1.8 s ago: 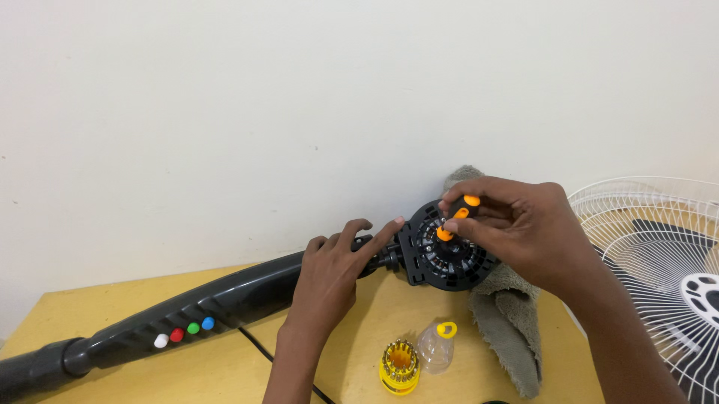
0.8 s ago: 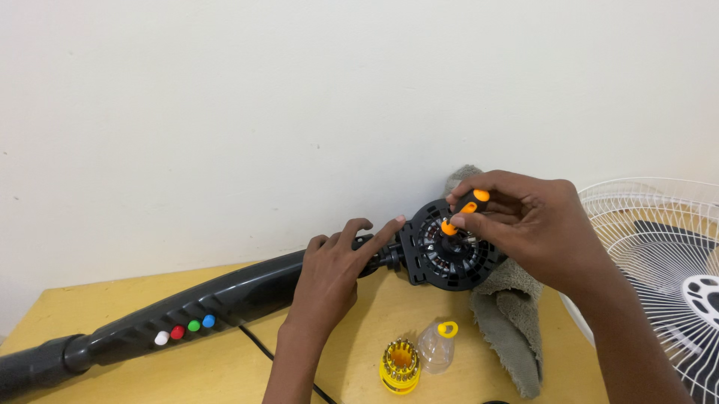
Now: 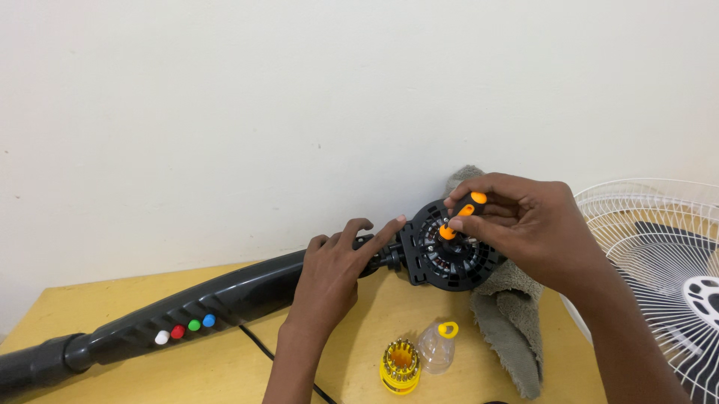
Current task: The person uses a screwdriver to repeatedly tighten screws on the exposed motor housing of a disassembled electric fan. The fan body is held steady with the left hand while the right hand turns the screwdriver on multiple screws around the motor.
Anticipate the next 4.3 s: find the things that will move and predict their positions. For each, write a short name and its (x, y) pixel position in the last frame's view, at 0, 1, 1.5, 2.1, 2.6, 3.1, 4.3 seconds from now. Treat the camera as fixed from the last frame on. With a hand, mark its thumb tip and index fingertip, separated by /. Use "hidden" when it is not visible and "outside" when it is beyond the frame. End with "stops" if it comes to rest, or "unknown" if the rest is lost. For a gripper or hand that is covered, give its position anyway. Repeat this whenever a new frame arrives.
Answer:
orange and black screwdriver: (462, 215) (456, 219) (464, 237) (444, 215) (450, 213) stops
right hand: (459, 224)/(451, 197) (446, 232)/(454, 205) (437, 223)/(430, 187) (441, 228)/(440, 197) (450, 223)/(441, 197) (451, 228)/(444, 202) (436, 224)/(441, 179)

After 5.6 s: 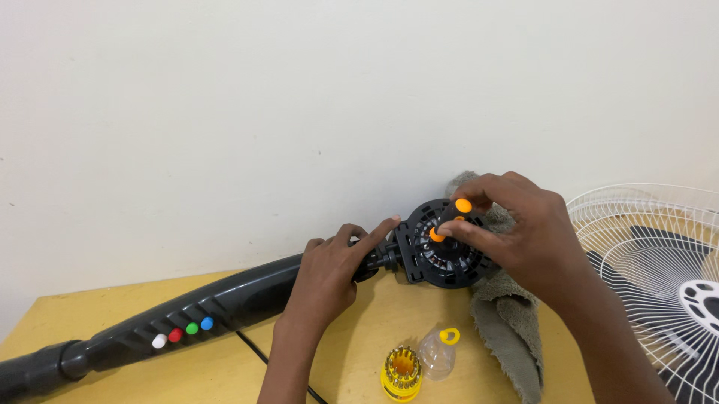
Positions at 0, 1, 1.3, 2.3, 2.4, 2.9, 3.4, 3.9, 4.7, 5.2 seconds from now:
orange and black screwdriver: (451, 220) (457, 232) (441, 216) (440, 222) (437, 225) (438, 220) (438, 216) (441, 217) (452, 210) (449, 214)
right hand: (450, 233)/(462, 199) (455, 238)/(459, 194) (443, 229)/(428, 177) (447, 230)/(428, 197) (441, 234)/(426, 201) (438, 226)/(424, 180) (434, 227)/(427, 190) (426, 228)/(444, 198) (429, 251)/(432, 238) (429, 250)/(431, 240)

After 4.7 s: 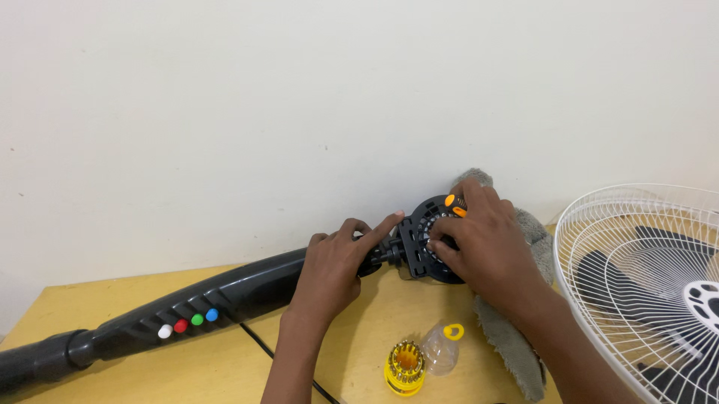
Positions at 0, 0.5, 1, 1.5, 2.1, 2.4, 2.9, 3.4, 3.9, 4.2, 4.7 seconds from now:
orange and black screwdriver: (458, 209) (456, 213) (455, 213) (456, 211) (455, 210) (457, 210) (455, 210) (455, 210) (499, 174) (476, 188) (453, 208)
right hand: (435, 249)/(437, 236) (434, 248)/(436, 238) (433, 245)/(436, 238) (436, 246)/(441, 240) (435, 246)/(439, 240) (435, 246)/(440, 239) (437, 248)/(432, 236) (435, 247)/(435, 239) (494, 176)/(506, 145) (473, 193)/(484, 166) (448, 213)/(455, 189)

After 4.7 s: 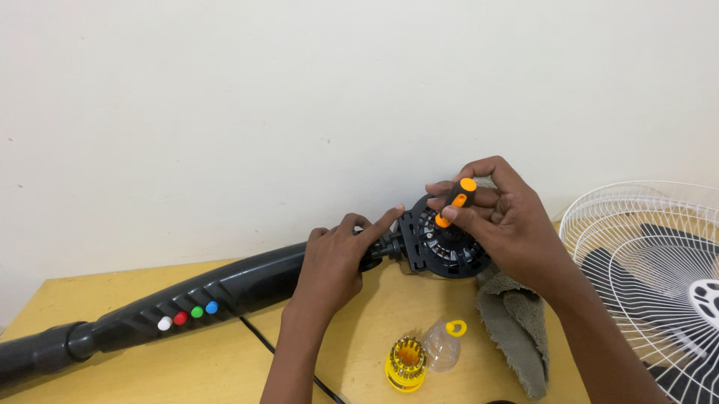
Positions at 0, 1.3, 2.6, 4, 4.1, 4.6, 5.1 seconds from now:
orange and black screwdriver: (455, 204) (452, 207) (502, 158) (467, 202) stops
right hand: (451, 210)/(458, 185) (450, 207)/(454, 179) (532, 155)/(534, 133) (442, 245)/(440, 236) (439, 245)/(441, 238) stops

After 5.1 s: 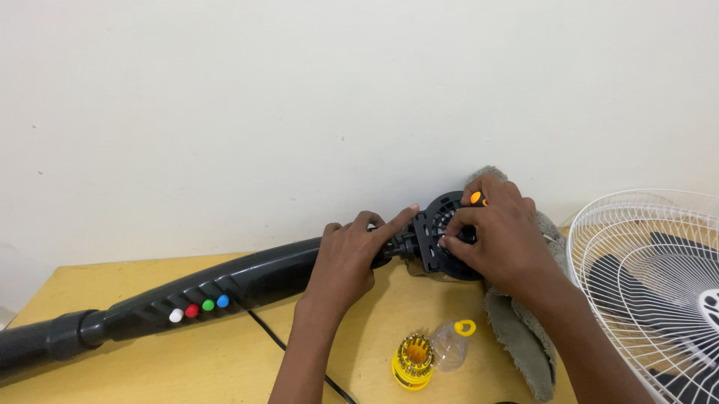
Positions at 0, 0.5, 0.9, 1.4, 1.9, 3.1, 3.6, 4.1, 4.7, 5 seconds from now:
orange and black screwdriver: (482, 202) (481, 201) (481, 201) (481, 203) (484, 194) (468, 203) (467, 206) (465, 206) (525, 173) (482, 196)
right hand: (448, 244)/(454, 237) (449, 244)/(452, 240) (452, 242)/(454, 239) (448, 242)/(453, 238) (469, 220)/(459, 191) (472, 206)/(466, 178) (473, 212)/(459, 179) (465, 208)/(467, 192) (483, 206)/(477, 196) (446, 244)/(450, 235)

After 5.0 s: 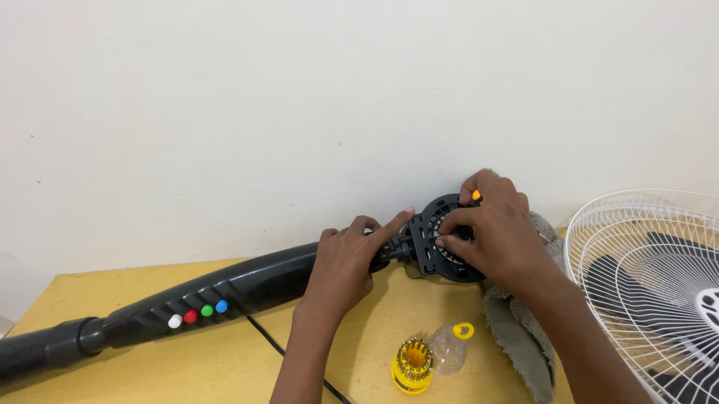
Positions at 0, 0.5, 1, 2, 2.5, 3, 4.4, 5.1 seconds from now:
orange and black screwdriver: (479, 198) (475, 199) (484, 200) (514, 226) (500, 225) (522, 222) (540, 220) (507, 232)
left hand: (360, 261)/(411, 209) (358, 262)/(408, 209) (357, 266)/(407, 212) (359, 273)/(396, 208) (361, 270)/(396, 205) (357, 272)/(370, 230) (351, 273)/(370, 228) (350, 276)/(368, 236)
right hand: (444, 246)/(447, 237) (445, 248)/(441, 238) (445, 244)/(450, 242) (480, 266)/(490, 257) (471, 263)/(479, 254) (484, 238)/(489, 227) (510, 229)/(508, 199) (506, 238)/(501, 211)

